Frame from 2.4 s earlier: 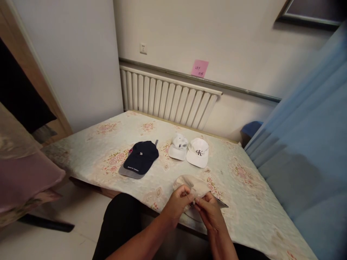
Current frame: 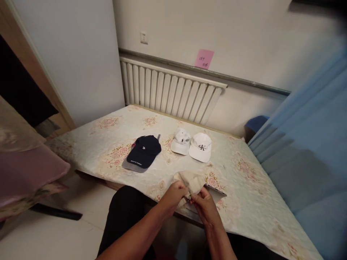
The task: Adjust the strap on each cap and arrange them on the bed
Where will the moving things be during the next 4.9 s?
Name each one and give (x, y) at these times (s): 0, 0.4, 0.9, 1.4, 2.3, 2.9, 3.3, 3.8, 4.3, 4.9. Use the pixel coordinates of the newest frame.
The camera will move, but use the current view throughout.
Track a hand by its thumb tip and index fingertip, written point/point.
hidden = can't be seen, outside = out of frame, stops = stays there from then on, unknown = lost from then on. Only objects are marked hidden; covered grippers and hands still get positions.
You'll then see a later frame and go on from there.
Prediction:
beige baseball cap: (193, 186) (194, 186) (193, 187) (192, 189) (190, 189) (190, 191) (191, 193) (190, 190) (193, 193) (190, 194)
left hand: (190, 191)/(186, 192) (190, 193)/(187, 194) (189, 190)/(184, 188) (185, 189)/(183, 184) (186, 192)/(182, 184) (186, 191)/(183, 185) (183, 197)/(186, 184) (182, 194)/(182, 180) (178, 187)/(180, 180) (173, 182)/(177, 177)
right hand: (192, 194)/(191, 186) (194, 193)/(193, 185) (191, 196)/(190, 187) (192, 191)/(191, 182) (188, 189)/(189, 181) (187, 188)/(188, 190) (192, 186)/(192, 183) (192, 184)/(192, 184) unknown

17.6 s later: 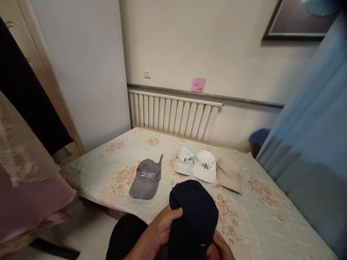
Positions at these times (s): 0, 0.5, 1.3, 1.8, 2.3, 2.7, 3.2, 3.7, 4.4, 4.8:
navy baseball cap: (193, 219) (200, 228) (200, 215) (199, 230) (198, 238) (197, 240) (195, 243) stops
left hand: (183, 212)/(190, 204) (182, 215)/(188, 206) (186, 199)/(189, 200) (190, 204)/(186, 205) (193, 217)/(194, 208) (194, 217)/(196, 213) (195, 221)/(197, 215) (195, 221)/(196, 218) stops
right hand: (215, 228)/(203, 216) (229, 222)/(220, 214) (221, 205)/(220, 202) (215, 220)/(217, 219) (207, 225)/(207, 221) (202, 214)/(204, 216) (199, 217)/(201, 216) (198, 219)/(201, 217) (197, 218)/(200, 216) (197, 214)/(200, 217)

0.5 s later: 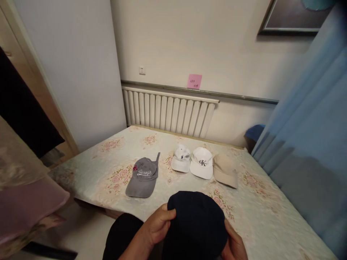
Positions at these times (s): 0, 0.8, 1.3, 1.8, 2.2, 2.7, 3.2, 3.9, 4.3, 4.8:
navy baseball cap: (196, 225) (196, 213) (196, 227) (194, 235) (193, 237) (192, 240) (190, 239) (190, 238) stops
left hand: (178, 213)/(185, 203) (182, 197)/(186, 198) (187, 202)/(183, 203) (189, 214)/(190, 205) (191, 215)/(193, 210) (192, 219)/(193, 213) (192, 219)/(192, 215) (190, 217)/(190, 217) (190, 217)/(192, 216) (184, 211)/(186, 207)
right hand: (225, 218)/(217, 210) (217, 201)/(217, 198) (211, 217)/(213, 215) (203, 222)/(203, 218) (199, 212)/(200, 213) (196, 214)/(197, 213) (195, 216)/(197, 214) (194, 215)/(197, 213) (194, 211)/(197, 214) (197, 209)/(193, 203)

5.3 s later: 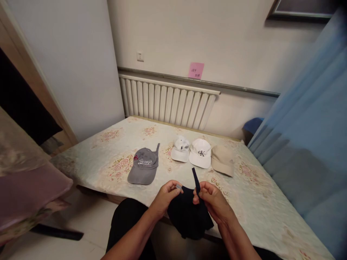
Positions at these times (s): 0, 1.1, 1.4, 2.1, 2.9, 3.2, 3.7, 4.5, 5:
left hand: (181, 190)/(182, 188) (178, 187)/(180, 186) (178, 188)/(180, 186) (178, 189)/(181, 188) (182, 192)/(183, 191) (184, 193)/(185, 191) (185, 196)/(185, 191) (183, 196)/(182, 198) (182, 199)/(180, 199)
right hand: (197, 192)/(198, 190) (189, 192)/(192, 197) (188, 194)/(190, 196) (187, 194)/(188, 196) (186, 197)/(184, 195) (186, 195)/(187, 192) (183, 198)/(184, 192) (189, 200)/(186, 197) (191, 202)/(188, 198)

